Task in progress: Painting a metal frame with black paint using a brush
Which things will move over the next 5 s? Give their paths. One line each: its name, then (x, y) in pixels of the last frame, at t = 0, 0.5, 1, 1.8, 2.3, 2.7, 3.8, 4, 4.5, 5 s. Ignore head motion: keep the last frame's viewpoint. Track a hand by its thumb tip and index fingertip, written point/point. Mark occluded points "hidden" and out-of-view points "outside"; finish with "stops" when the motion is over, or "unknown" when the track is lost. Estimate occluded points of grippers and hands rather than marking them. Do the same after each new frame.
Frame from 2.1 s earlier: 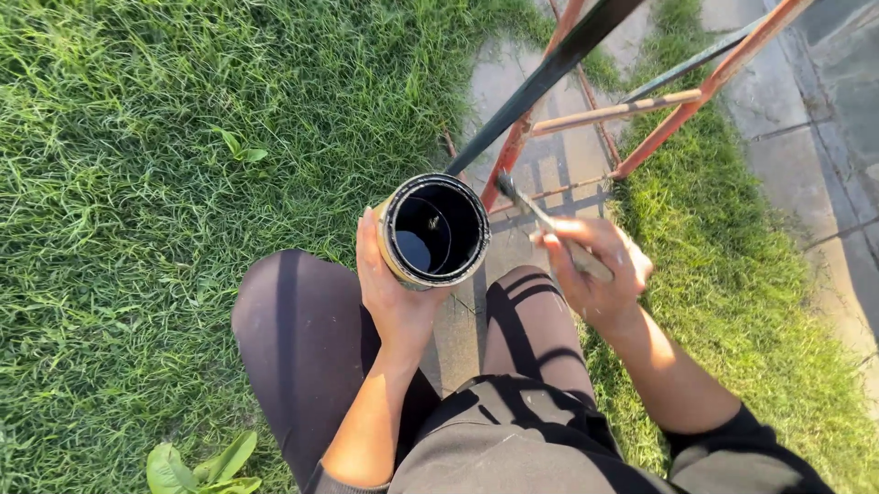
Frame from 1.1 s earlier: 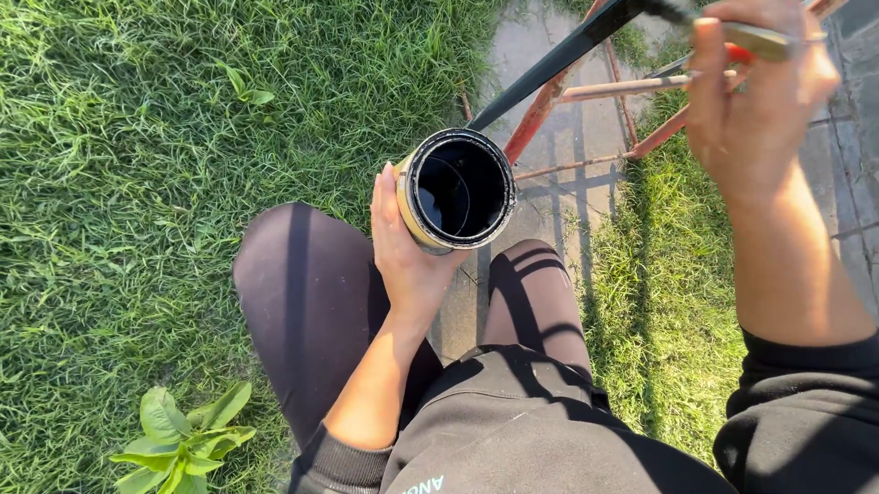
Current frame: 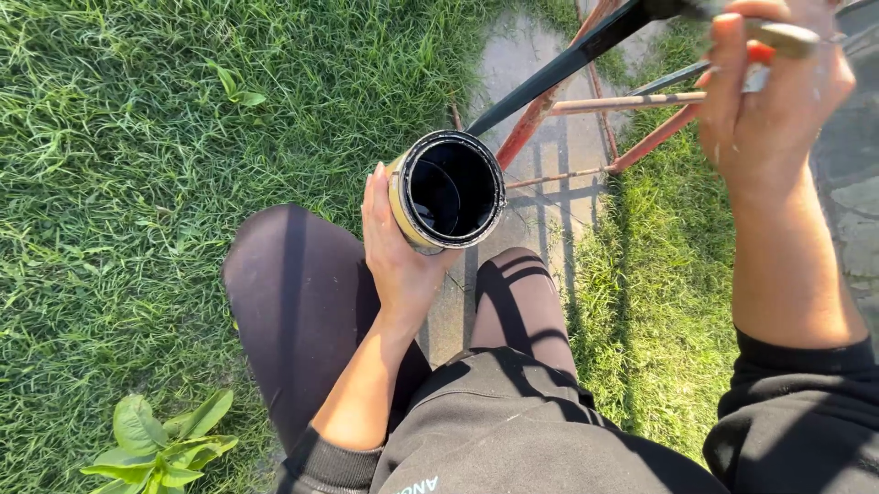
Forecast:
small paintbrush: (742, 25) (661, 69) (639, 70) (587, 90) (588, 102) (586, 121) (548, 131) (567, 115) (558, 108) (545, 121)
right hand: (741, 18)/(734, 17) (664, 74)/(668, 63) (635, 67)/(638, 66) (592, 98)/(592, 88) (587, 119)/(589, 108) (583, 118)/(577, 107) (548, 127)/(551, 116) (569, 124)/(570, 115) (561, 117)/(561, 106) (544, 128)/(543, 118)

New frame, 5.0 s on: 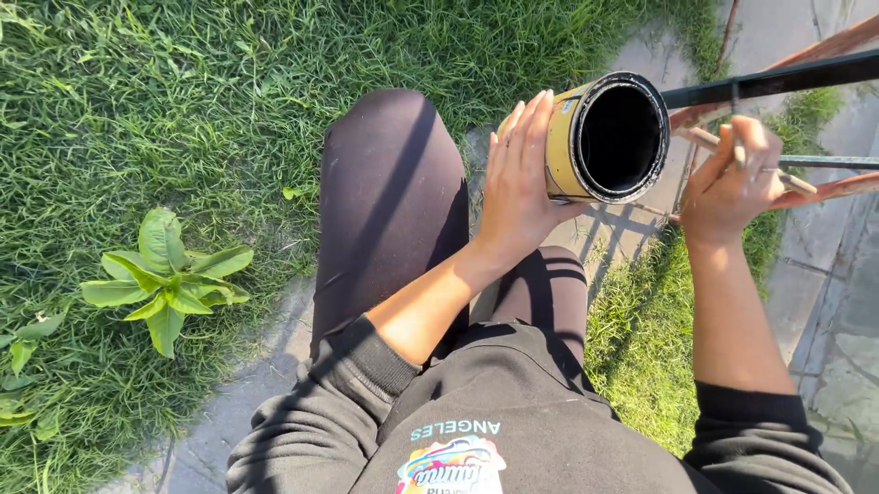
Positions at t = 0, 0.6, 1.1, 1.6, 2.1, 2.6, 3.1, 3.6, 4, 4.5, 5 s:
yellow can of black paint: (607, 140) (609, 138) (611, 136) (609, 143) (594, 138) (571, 150) (543, 209) (531, 224) (529, 216) (559, 216) (585, 224)
small paintbrush: (738, 126) (714, 114) (707, 111) (688, 137) (672, 161) outside outside (690, 138) (743, 135) (684, 181) (650, 275)
left hand: (592, 205)/(549, 102) (596, 203)/(550, 97) (595, 204)/(552, 98) (589, 205)/(562, 98) (584, 199)/(550, 96) (581, 205)/(535, 110) (554, 257)/(520, 174) (534, 259)/(521, 185) (531, 254)/(522, 186) (555, 247)/(558, 179) (572, 240)/(584, 183)
right hand: (734, 132)/(733, 123) (716, 116)/(714, 110) (708, 121)/(710, 115) unknown

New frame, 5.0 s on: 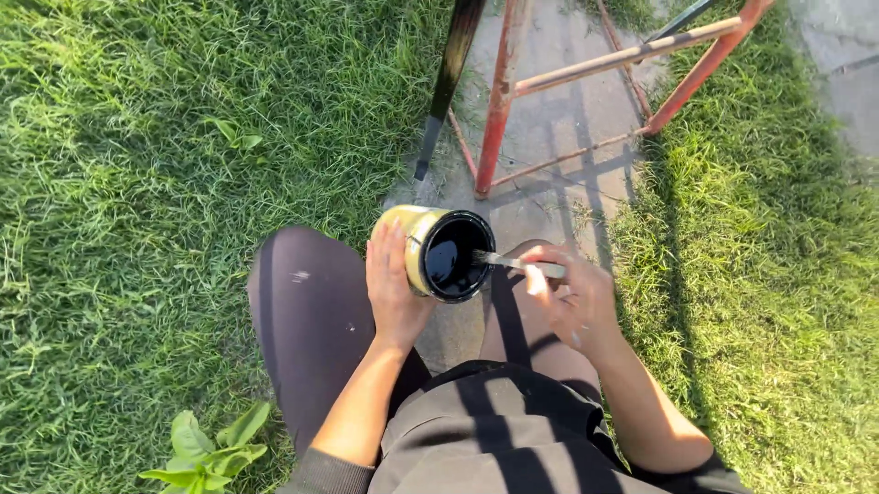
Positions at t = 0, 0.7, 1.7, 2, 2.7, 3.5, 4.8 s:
yellow can of black paint: (439, 252) (434, 252) (434, 255) (426, 253) (348, 202) (351, 212) (354, 215)
small paintbrush: (516, 263) (504, 258) (508, 250) (504, 246) (504, 143) (456, 139) (455, 142)
left hand: (450, 267)/(400, 229) (447, 265)/(390, 231) (453, 280)/(373, 237) (446, 285)/(366, 236) (406, 229)/(311, 203) (403, 238)/(309, 209) (400, 238)/(320, 209)
right hand: (525, 272)/(524, 263) (517, 245)/(514, 252) (539, 227)/(535, 239) (536, 224)/(526, 234) (529, 142)/(510, 149) (490, 140)/(473, 142) (487, 149)/(474, 152)

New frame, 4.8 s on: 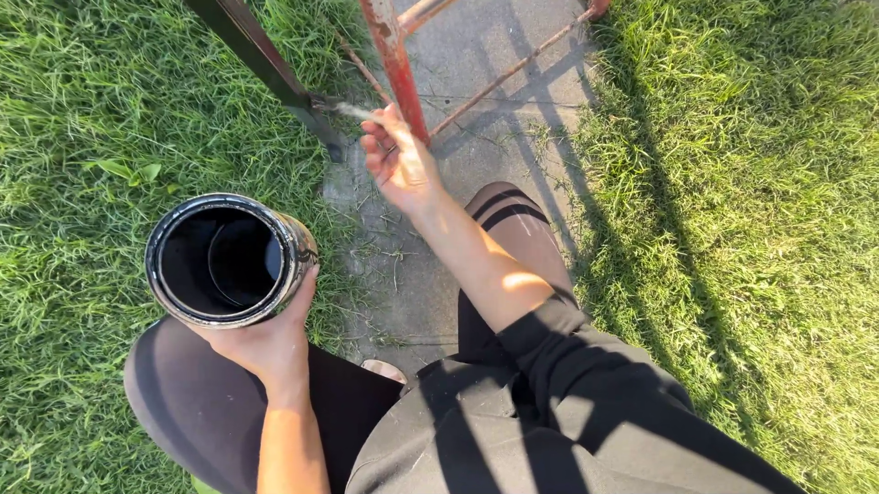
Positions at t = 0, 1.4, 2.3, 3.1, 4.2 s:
yellow can of black paint: (229, 261) (285, 235) (446, 205) (458, 192) (463, 191)
small paintbrush: (352, 111) (449, 131) (508, 117) (474, 188) (496, 170)
left hand: (302, 261)/(178, 273) (346, 255)/(225, 233) (456, 248)/(417, 192) (457, 240)/(426, 183) (295, 141)/(282, 105)
right hand: (390, 108)/(378, 115) (467, 128)/(462, 129) (542, 108)/(537, 107) (467, 188)/(473, 183) (513, 150)/(511, 159)

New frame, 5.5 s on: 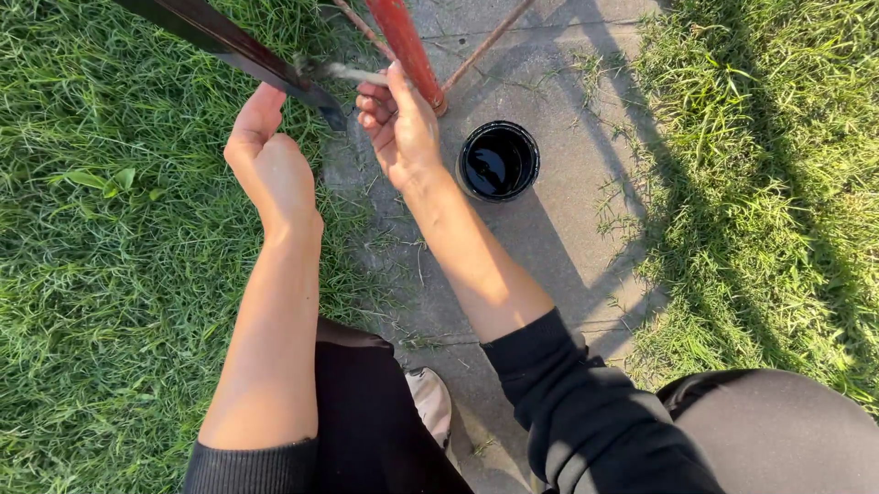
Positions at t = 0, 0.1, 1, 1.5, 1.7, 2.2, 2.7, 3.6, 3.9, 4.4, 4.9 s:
small paintbrush: (350, 74) (359, 91) (359, 108) (380, 115) (373, 109) (378, 131) (372, 123) (386, 148) (379, 156) (384, 145) (331, 89)
left hand: (287, 152)/(279, 75) (288, 151)/(280, 76) (276, 156)/(272, 91) (276, 162)/(277, 92) (276, 160)/(277, 93) (277, 162)/(280, 96) (281, 162)/(281, 97) (277, 165)/(282, 98) (276, 164)/(281, 100) (271, 171)/(274, 106) (271, 182)/(274, 114)
right hand: (395, 70)/(380, 78) (394, 77)/(375, 90) (395, 95)/(380, 106) (418, 102)/(407, 112) (415, 98)/(401, 107) (415, 126)/(400, 134) (406, 125)/(388, 132) (413, 156)/(402, 158) (408, 162)/(397, 165) (423, 147)/(407, 154) (387, 82)/(370, 89)

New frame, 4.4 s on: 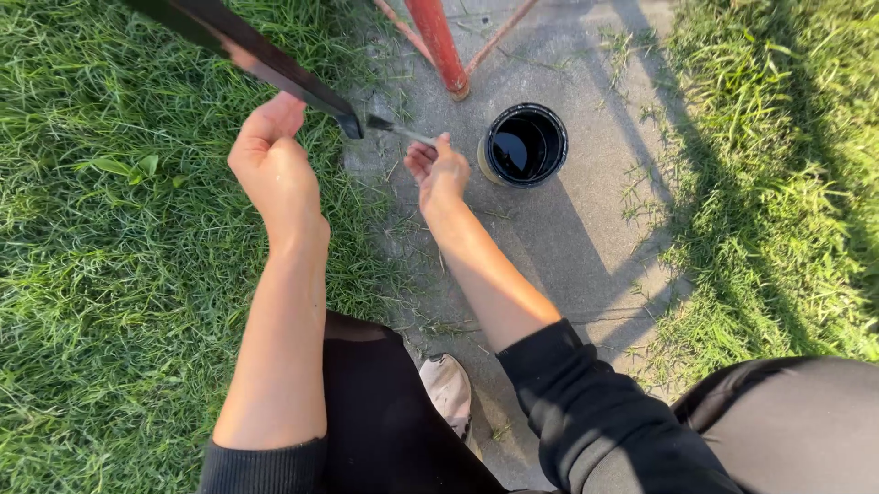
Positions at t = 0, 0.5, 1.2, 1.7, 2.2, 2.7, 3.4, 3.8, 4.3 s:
small paintbrush: (404, 132) (358, 73) (400, 137) (394, 182) (383, 203) (374, 202) (386, 194) (387, 193) hidden
left hand: (296, 159)/(299, 92) (296, 170)/(299, 100) (294, 167)/(303, 93) (290, 158)/(309, 90) (294, 149)/(309, 86) (302, 143)/(309, 80) (308, 144)/(317, 82) (312, 140)/(322, 76) (310, 136)/(320, 80)
right hand: (443, 134)/(426, 141) (417, 65)/(398, 73) (437, 136)/(422, 145) (401, 210)/(400, 190) (380, 204)/(381, 198) (369, 189)/(365, 182) (376, 183)/(382, 182) (377, 180)/(389, 190) (393, 203)/(359, 190)

